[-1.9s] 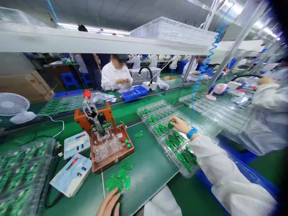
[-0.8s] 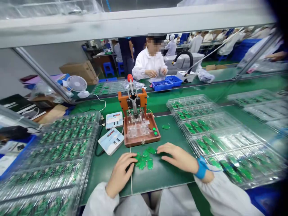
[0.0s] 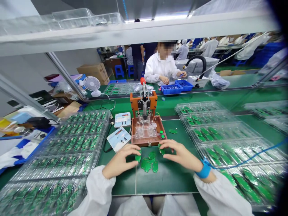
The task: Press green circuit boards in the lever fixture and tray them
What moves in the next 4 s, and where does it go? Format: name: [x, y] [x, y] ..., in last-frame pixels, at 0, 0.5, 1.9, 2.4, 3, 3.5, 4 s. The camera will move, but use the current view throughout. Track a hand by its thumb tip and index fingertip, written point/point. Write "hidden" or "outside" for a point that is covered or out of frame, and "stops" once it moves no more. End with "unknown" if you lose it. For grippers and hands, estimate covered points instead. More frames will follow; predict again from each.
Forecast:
red-handled fixture lever: [143, 81] [143, 81] [141, 77] [142, 105] [145, 110] stops
green oval circuit board: [138, 157] [141, 133] stops
green oval circuit board: [162, 149] [151, 131] stops
left hand: [137, 158]/[141, 154] [141, 135]/[142, 133] unknown
right hand: [162, 154]/[159, 148] [150, 135]/[148, 129] [138, 59]/[132, 69] [147, 118]/[140, 108] [147, 124]/[140, 118] stops

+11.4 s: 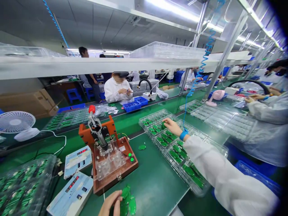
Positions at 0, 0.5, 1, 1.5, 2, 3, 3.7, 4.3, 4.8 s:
red-handled fixture lever: [92, 109] [92, 109] [92, 109] [92, 109] [92, 109] [92, 109] [92, 109] [83, 123] [96, 146]
green oval circuit board: hidden hidden hidden [119, 206] [119, 207] [106, 171] [103, 171] stops
green oval circuit board: hidden hidden hidden [124, 194] [126, 193] [117, 163] [115, 164] stops
right hand: [161, 124]/[161, 122] [158, 123]/[159, 121] [156, 120]/[157, 118] [139, 197]/[136, 195] [124, 199]/[125, 189] [119, 165]/[114, 158] [124, 136]/[120, 134] [79, 119]/[69, 109] [103, 159]/[88, 159]

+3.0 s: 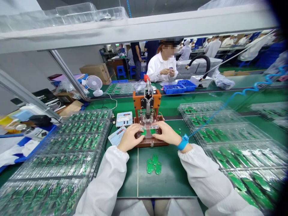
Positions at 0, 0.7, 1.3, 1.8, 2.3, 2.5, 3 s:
red-handled fixture lever: [146, 78] [146, 78] [149, 82] [148, 108] stops
left hand: [143, 135]/[144, 132] [149, 149]/[151, 145] [156, 159]/[159, 155] [156, 158]/[159, 155] [133, 132]/[133, 132] [126, 139]/[126, 122] [127, 141]/[127, 123]
right hand: [154, 134]/[151, 127] [165, 112]/[162, 109] [147, 76]/[139, 66] [150, 121]/[143, 115] [148, 124]/[145, 115] stops

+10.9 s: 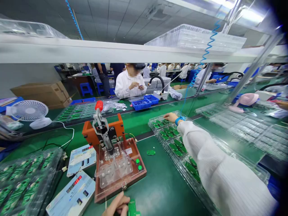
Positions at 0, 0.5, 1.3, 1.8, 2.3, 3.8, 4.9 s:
red-handled fixture lever: [99, 106] [99, 106] [99, 106] [99, 106] [99, 106] [92, 157] [105, 148]
green oval circuit board: hidden hidden outside [105, 201] [107, 181] [99, 188] [99, 188]
green oval circuit board: hidden hidden [133, 213] [129, 175] [124, 166] outside hidden
right hand: [162, 116]/[163, 115] [162, 111]/[163, 110] outside/[129, 211] [130, 183]/[127, 175] [123, 172]/[121, 165] [97, 171]/[62, 167] [107, 173]/[90, 181]

